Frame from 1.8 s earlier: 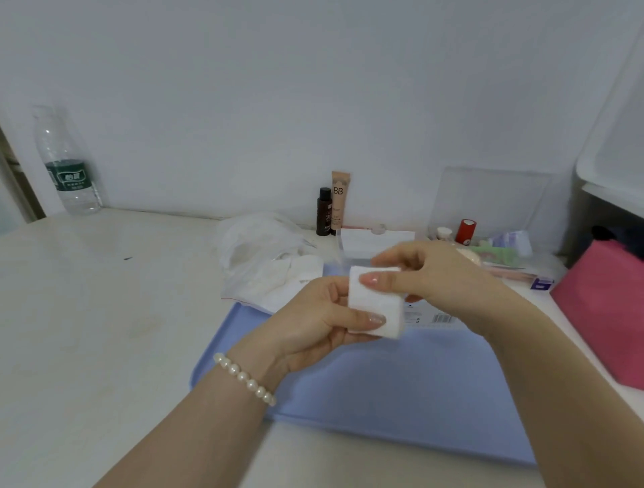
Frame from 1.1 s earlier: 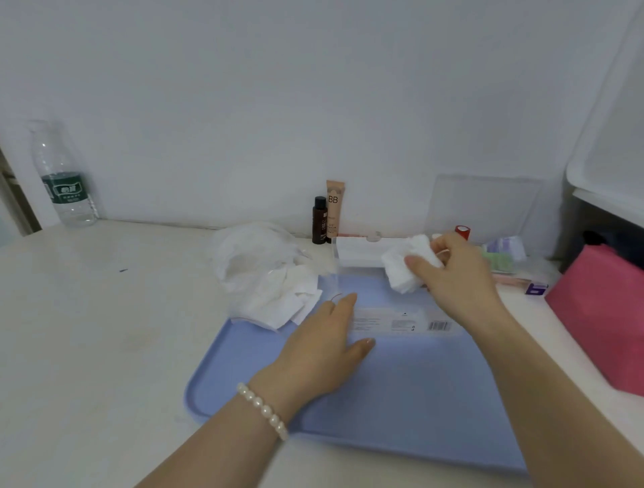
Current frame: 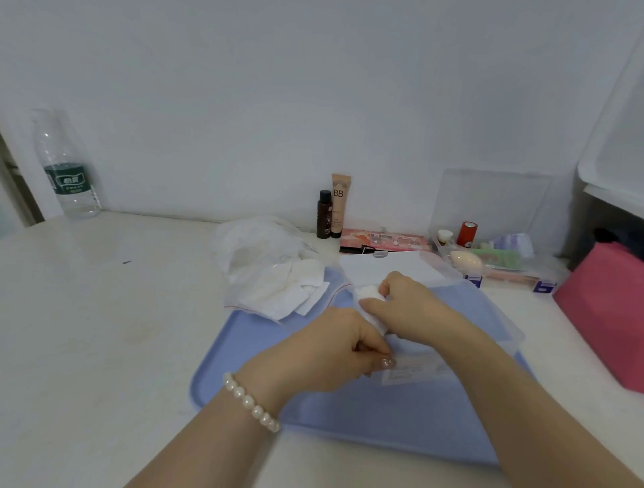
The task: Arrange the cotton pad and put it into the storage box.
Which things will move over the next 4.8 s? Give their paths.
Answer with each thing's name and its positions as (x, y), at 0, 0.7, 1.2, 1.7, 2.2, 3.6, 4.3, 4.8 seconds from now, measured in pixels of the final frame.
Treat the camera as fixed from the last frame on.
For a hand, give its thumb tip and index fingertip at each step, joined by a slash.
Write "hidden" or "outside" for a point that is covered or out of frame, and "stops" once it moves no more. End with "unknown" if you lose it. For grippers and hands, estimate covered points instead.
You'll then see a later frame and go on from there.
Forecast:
small stack of white cotton pads: (370, 306) (374, 313) (371, 308) (352, 317) stops
clear plastic storage box with hinged lid: (438, 330) (422, 335) stops
clear zip bag of cotton pads: (269, 268) (269, 268) (281, 273) (278, 276) (274, 257) (276, 271) (271, 268) (288, 289)
large bunch of white cotton pads: hidden hidden hidden hidden hidden (285, 282) (367, 268) (364, 261)
left hand: (390, 356)/(395, 359) (313, 251)/(306, 263) (293, 284)/(285, 235) (248, 259)/(269, 261) (244, 248)/(278, 237) (251, 254)/(284, 242) (258, 211)/(278, 220) (296, 225)/(290, 267)
right hand: (362, 298)/(377, 298) (395, 273)/(395, 286) (365, 334)/(378, 288) (357, 273)/(369, 274) (251, 301)/(254, 285) (303, 281)/(296, 288) (385, 246)/(375, 238) (386, 237)/(370, 228)

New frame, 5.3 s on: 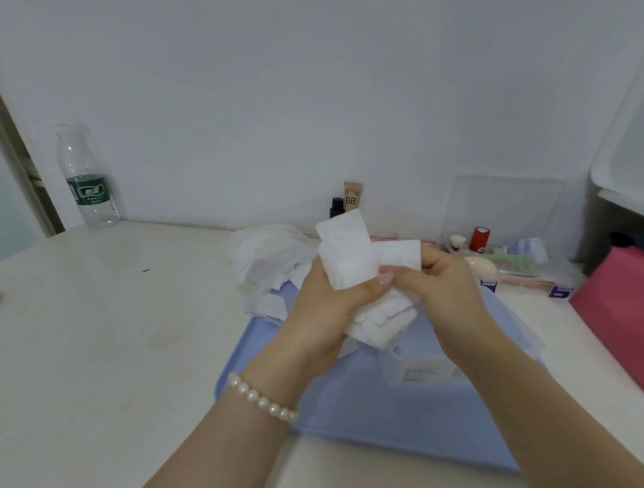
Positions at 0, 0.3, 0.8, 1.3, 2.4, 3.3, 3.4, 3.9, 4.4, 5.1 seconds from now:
large bunch of white cotton pads: (368, 282) (385, 303) (389, 313) (391, 316) (381, 313) (374, 289) (376, 294) (392, 321) (387, 316) (373, 296)
left hand: (396, 277)/(389, 251) (387, 309)/(393, 271) (392, 321)/(393, 287) (389, 337)/(407, 283) (382, 336)/(399, 289) (383, 318)/(390, 269) (384, 329)/(394, 274) (378, 366)/(414, 306) (379, 355)/(411, 300) (383, 322)/(403, 274)
right hand: (381, 270)/(377, 257) (415, 231)/(402, 250) (455, 216)/(452, 213) (408, 288)/(409, 273) (385, 305)/(394, 277) (436, 248)/(417, 247) (419, 263)/(405, 254) (381, 299)/(382, 284) (373, 293)/(371, 271) (376, 279)/(380, 275)

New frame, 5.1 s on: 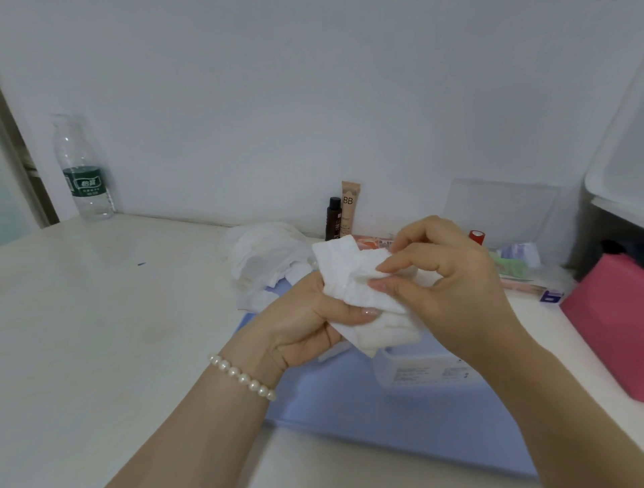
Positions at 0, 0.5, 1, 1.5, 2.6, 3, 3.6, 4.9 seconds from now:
large bunch of white cotton pads: (366, 295) (376, 303) (371, 304) (366, 299) (369, 287) (365, 279) (372, 276) (365, 275)
left hand: (376, 320)/(397, 274) (381, 334)/(402, 277) (380, 343)/(402, 288) (374, 339)/(393, 289) (377, 313)/(392, 269) (374, 286)/(378, 255) (347, 255)/(388, 257) (319, 259)/(376, 254)
right hand: (370, 278)/(374, 274) (380, 277)/(384, 269) (368, 285)/(363, 262) (369, 286)/(374, 282) (443, 215)/(446, 213) (410, 252)/(399, 252) (378, 256)/(373, 258) (378, 258)/(370, 260)

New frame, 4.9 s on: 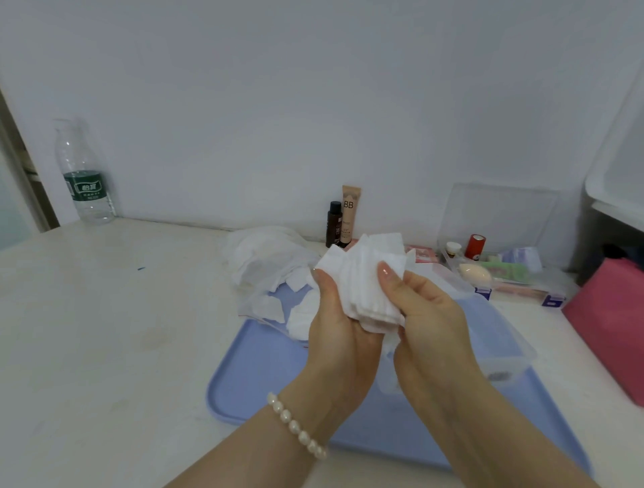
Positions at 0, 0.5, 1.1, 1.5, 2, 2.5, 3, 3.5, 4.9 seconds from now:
left hand: (321, 265)/(378, 260) (334, 272)/(393, 261) (312, 250)/(370, 241) (375, 280)/(379, 259) (378, 285)/(382, 259) (363, 263)/(381, 253) (358, 269)/(374, 261) (369, 282)/(377, 264) (358, 289)/(384, 262)
right hand: (380, 264)/(371, 266) (366, 274)/(385, 267) (370, 265)/(361, 262) (423, 245)/(398, 248) (408, 272)/(395, 265) (389, 265)/(402, 248) (408, 266)/(402, 269) (424, 255)/(418, 242) (367, 292)/(378, 253)

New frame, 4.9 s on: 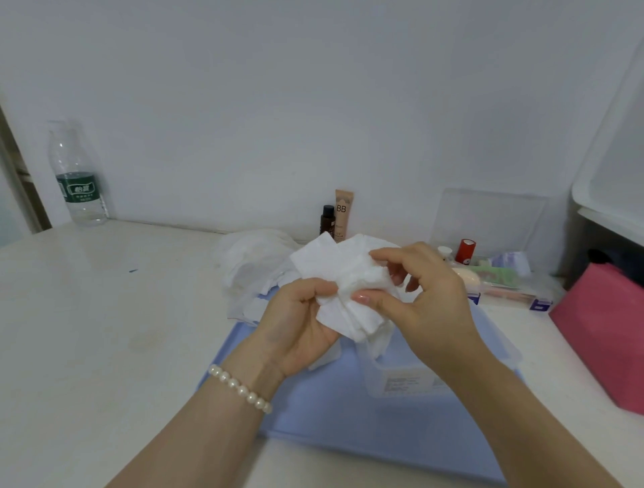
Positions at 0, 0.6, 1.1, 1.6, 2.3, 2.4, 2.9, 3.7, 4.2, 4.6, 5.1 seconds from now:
large bunch of white cotton pads: (349, 284) (350, 284) (361, 298) (371, 319) (373, 320) (377, 310) (371, 289) (364, 290) (364, 288) (360, 295) (360, 277)
left hand: (345, 292)/(371, 265) (348, 276)/(368, 272) (369, 314)/(377, 281) (386, 365)/(407, 318) (389, 353)/(406, 318) (386, 343)/(396, 316) (355, 277)/(375, 267) (350, 272)/(382, 270) (350, 276)/(384, 273) (343, 272)/(365, 272) (337, 271)/(348, 253)
right hand: (353, 294)/(365, 256) (376, 290)/(373, 292) (395, 264)/(381, 253) (356, 282)/(367, 272) (354, 284)/(357, 275) (372, 265)/(370, 260) (391, 264)/(369, 255) (362, 279)/(369, 245) (377, 279)/(389, 275) (429, 235)/(439, 236) (402, 266)/(377, 253)

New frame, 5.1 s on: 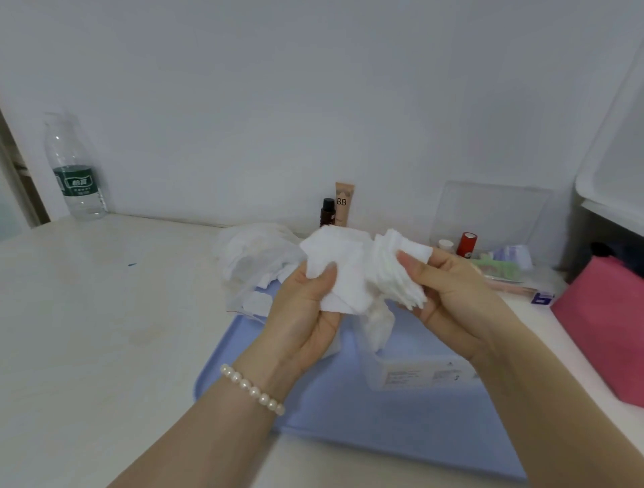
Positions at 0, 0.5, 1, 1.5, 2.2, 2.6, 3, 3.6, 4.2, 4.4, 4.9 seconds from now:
large bunch of white cotton pads: (360, 270) (351, 265) (350, 266) (355, 268) (382, 297) (369, 322) (360, 326) (375, 305) (386, 297) (383, 300) (367, 296)
left hand: (337, 264)/(348, 246) (334, 256)/(346, 234) (338, 258)/(352, 238) (320, 256)/(342, 244) (354, 279)/(373, 280) (357, 287)/(388, 300) (352, 282)/(388, 296) (344, 273)/(377, 279) (359, 277)/(384, 283) (352, 276)/(384, 289) (339, 261)/(387, 279)
right hand: (403, 258)/(378, 245) (380, 265)/(372, 253) (366, 266)/(376, 249) (391, 253)/(385, 250) (409, 296)/(380, 267) (364, 311)/(355, 303) (340, 330)/(342, 301) (354, 335)/(373, 306) (383, 289)/(372, 274) (378, 294)/(368, 278) (348, 293)/(374, 261)

